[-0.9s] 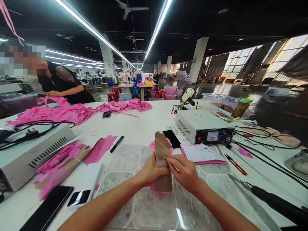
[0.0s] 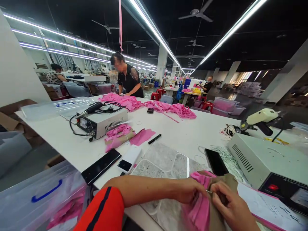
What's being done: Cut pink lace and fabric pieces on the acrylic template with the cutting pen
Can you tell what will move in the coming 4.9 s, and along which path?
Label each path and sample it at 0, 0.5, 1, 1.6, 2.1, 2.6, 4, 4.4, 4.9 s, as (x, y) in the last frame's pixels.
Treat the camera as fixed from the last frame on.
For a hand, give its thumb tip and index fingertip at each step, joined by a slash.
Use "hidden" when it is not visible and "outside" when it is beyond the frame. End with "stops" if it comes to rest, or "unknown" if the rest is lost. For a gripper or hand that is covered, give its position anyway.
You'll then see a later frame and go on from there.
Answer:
bundle of pink fabric pieces with paper layers: (207, 202) (210, 198) (201, 164) (198, 160) (188, 157) (198, 171) (180, 150) (180, 160) (188, 177)
brown paper pattern piece: (222, 199) (228, 196) (213, 161) (200, 152) (189, 159) (203, 175) (182, 143) (191, 159) (212, 173)
thin white rubber band: (209, 191) (218, 198) (200, 174) (199, 142) (189, 145) (202, 165) (204, 178) hidden hidden
left hand: (211, 198)/(208, 193) (221, 193)/(217, 191) (209, 157)/(203, 155) (198, 138)/(202, 144) (191, 138)/(197, 141) (208, 154)/(212, 161) (184, 133)/(188, 138) (192, 145)/(194, 149) (208, 166)/(205, 161)

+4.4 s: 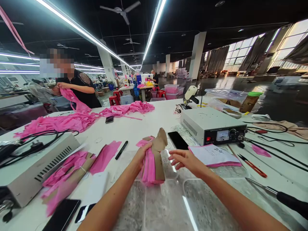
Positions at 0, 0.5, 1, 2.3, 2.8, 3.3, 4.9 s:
bundle of pink fabric pieces with paper layers: (151, 162) (163, 174) (165, 175) (170, 189) (164, 197) (124, 194) (113, 198)
brown paper pattern piece: (159, 154) (177, 157) (179, 158) (180, 162) (181, 186) hidden (128, 154)
left hand: (154, 143)/(158, 145) (170, 156)/(168, 151) (181, 165)/(172, 152) (171, 174)/(167, 161) (173, 179)/(165, 164) (126, 177)/(129, 175) (116, 180)/(114, 175)
right hand: (173, 153)/(169, 151) (171, 173)/(169, 168) (177, 176)/(173, 173) (184, 183)/(176, 178) (175, 180)/(180, 183) unknown

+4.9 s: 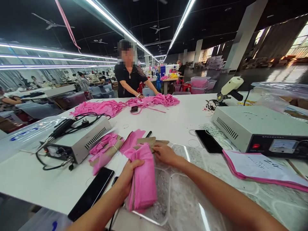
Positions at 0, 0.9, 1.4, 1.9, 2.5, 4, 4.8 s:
bundle of pink fabric pieces with paper layers: (142, 176) (149, 174) (153, 173) (154, 180) (159, 182) (174, 188) hidden
red-handled thread snips: outside outside outside (292, 160) (187, 183) (203, 194) (217, 177)
right hand: (157, 153)/(151, 151) (239, 173)/(228, 164) outside (271, 155)/(266, 162) (182, 188)/(188, 204) (194, 200)/(184, 190) (204, 186)/(194, 178)

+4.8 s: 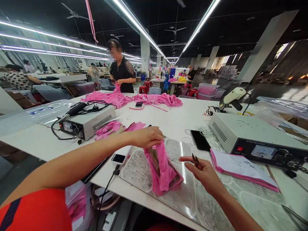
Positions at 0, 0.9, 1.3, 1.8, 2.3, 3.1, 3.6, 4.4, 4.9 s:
red-handled thread snips: (197, 162) (206, 143) (196, 148) (214, 150) (211, 150) (198, 142) (195, 140) (195, 139) (197, 139)
pink lace piece: hidden (176, 143) (182, 142) (188, 144) (188, 141) (184, 143) (181, 143) stops
right hand: (183, 163)/(178, 161) (192, 144)/(190, 146) (196, 149)/(192, 148) (205, 152)/(199, 153) (202, 154)/(197, 155) (188, 148)/(193, 153) (187, 146)/(193, 150) (187, 144)/(190, 149) (188, 144)/(189, 147)

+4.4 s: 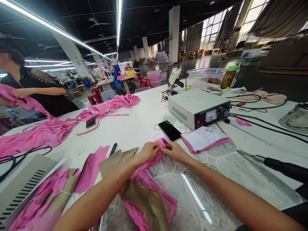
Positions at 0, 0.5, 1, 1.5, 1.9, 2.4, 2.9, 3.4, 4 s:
red-handled thread snips: (167, 144) (168, 143) (169, 141) (169, 141) (168, 153) stops
right hand: (162, 150)/(167, 153) (163, 148)/(166, 151) (162, 147)/(167, 144) (162, 146)/(166, 141) (167, 145)/(165, 154) (165, 148)/(164, 155) stops

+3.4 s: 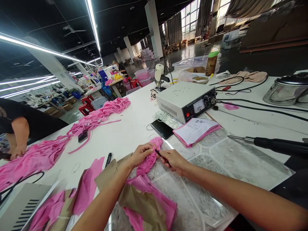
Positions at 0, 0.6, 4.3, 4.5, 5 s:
bundle of pink fabric pieces with paper layers: (147, 204) (147, 204) (142, 220) (150, 217) (146, 216)
red-handled thread snips: (162, 157) (162, 156) (146, 164) (154, 160) (156, 157)
left hand: (154, 149)/(153, 154) (155, 150)/(154, 154) (150, 172)/(149, 168) (144, 169)/(147, 170) (144, 167)/(145, 173)
right hand: (159, 150)/(157, 158) (159, 151)/(157, 157) (146, 168)/(151, 170) (150, 169)/(155, 171) (152, 163)/(154, 161)

